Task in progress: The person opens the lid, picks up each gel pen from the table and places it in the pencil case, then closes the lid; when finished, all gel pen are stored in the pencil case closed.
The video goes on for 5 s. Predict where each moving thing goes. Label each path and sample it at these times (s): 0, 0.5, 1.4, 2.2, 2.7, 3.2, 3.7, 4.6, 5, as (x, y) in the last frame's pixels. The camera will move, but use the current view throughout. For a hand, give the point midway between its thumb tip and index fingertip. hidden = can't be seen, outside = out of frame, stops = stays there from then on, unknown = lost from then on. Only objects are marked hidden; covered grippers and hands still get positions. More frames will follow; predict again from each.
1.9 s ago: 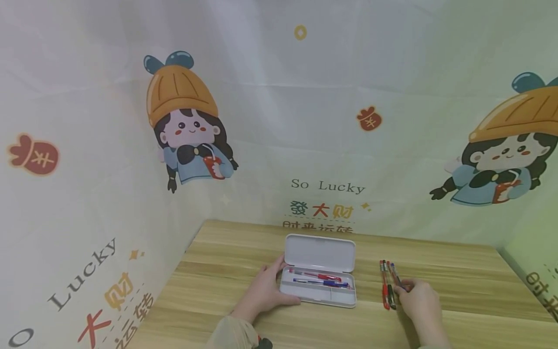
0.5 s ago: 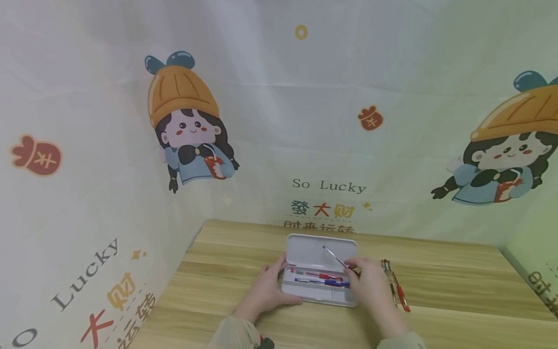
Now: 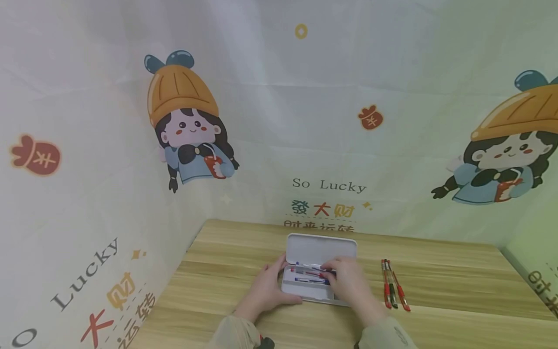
red gel pen: (398, 286) (398, 286) (398, 286) (398, 286) (398, 286) (397, 282) (399, 282) (379, 260) (347, 256)
right hand: (313, 266) (307, 269) (312, 261) (350, 256) (377, 260) (385, 271) (386, 277) (367, 257) (339, 254)

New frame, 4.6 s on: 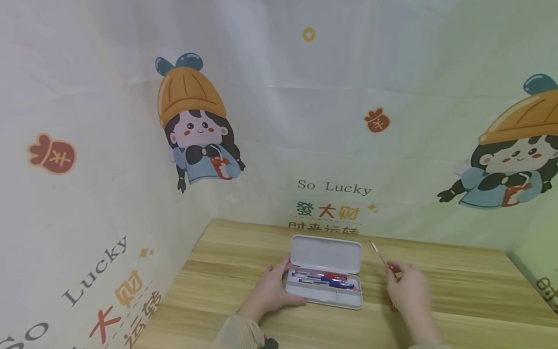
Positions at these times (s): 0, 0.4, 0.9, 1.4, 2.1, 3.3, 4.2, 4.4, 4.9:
red gel pen: (385, 263) (352, 258) (324, 268) (317, 272) (316, 276) stops
right hand: (372, 260) (344, 256) (319, 265) (312, 270) (312, 272) (354, 258) (381, 272) (381, 277) (380, 283)

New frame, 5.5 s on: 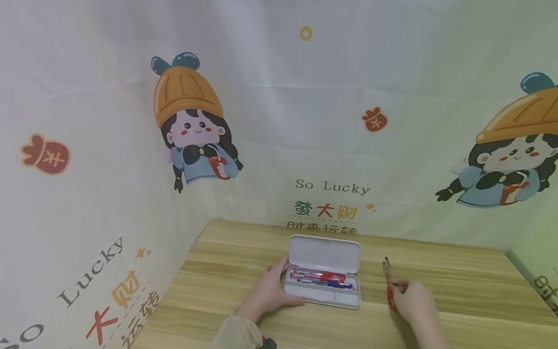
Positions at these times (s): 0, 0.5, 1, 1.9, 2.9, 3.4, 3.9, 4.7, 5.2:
black gel pen: (391, 279) (376, 264) (351, 257) (314, 278) stops
right hand: (380, 278) (366, 265) (345, 259) (313, 271) (310, 276) (318, 268) (349, 261) (375, 275) (375, 281)

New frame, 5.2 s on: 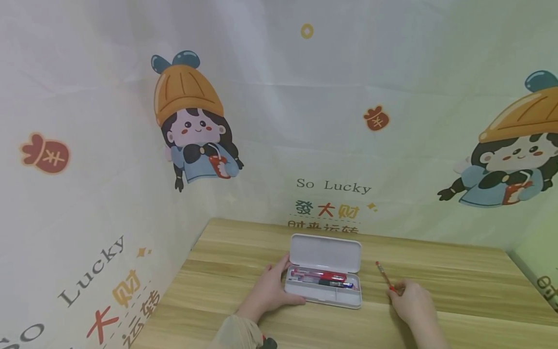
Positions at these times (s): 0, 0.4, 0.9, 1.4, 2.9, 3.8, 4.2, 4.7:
red gel pen: (389, 283) (389, 273) (367, 260) (325, 266) (320, 274) (320, 274) (320, 274) hidden
white pencil case with hinged lid: (324, 270) (324, 270) (324, 270) (324, 270) (324, 271) (324, 273) (324, 279) (323, 283)
right hand: (376, 281) (374, 272) (354, 258) (323, 264) (326, 236) (335, 238) (335, 256) (333, 279)

